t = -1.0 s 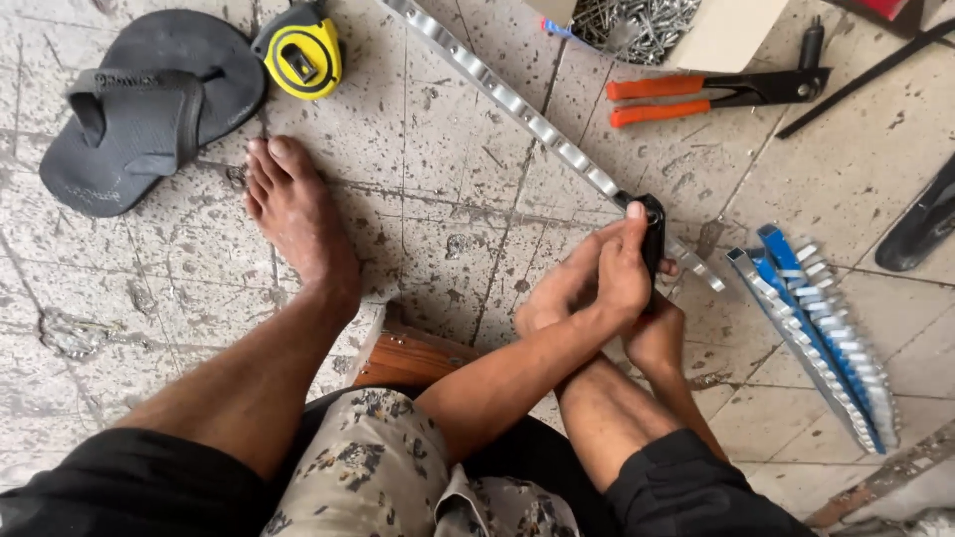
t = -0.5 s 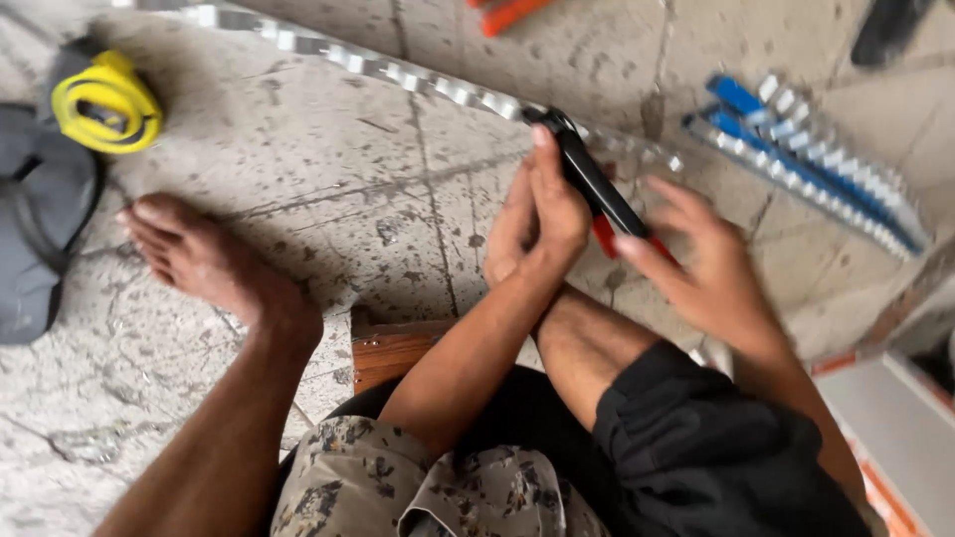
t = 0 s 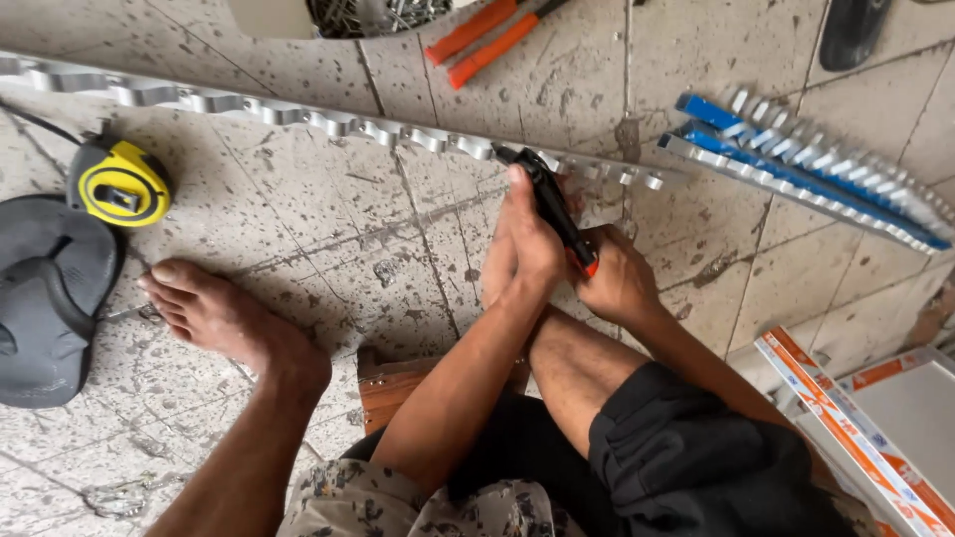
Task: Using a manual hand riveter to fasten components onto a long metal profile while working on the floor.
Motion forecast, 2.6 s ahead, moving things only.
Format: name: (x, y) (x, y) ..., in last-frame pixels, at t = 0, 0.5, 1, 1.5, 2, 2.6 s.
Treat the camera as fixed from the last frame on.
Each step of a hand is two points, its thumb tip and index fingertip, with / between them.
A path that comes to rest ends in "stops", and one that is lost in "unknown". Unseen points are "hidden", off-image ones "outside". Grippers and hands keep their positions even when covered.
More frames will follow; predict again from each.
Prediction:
black hand riveter with red-orange grips: (554, 209) (560, 209) (550, 210) (577, 199) (728, 208) (840, 199)
left hand: (521, 157)/(573, 180) (534, 161)/(554, 170) (508, 163)/(549, 175) (547, 154)/(568, 160) (724, 145)/(753, 155) (798, 204)/(870, 132)
right hand: (571, 268)/(581, 238) (560, 283)/(572, 263) (555, 267)/(561, 251) (586, 264)/(593, 259) (749, 277)/(772, 248) (696, 118)/(709, 72)

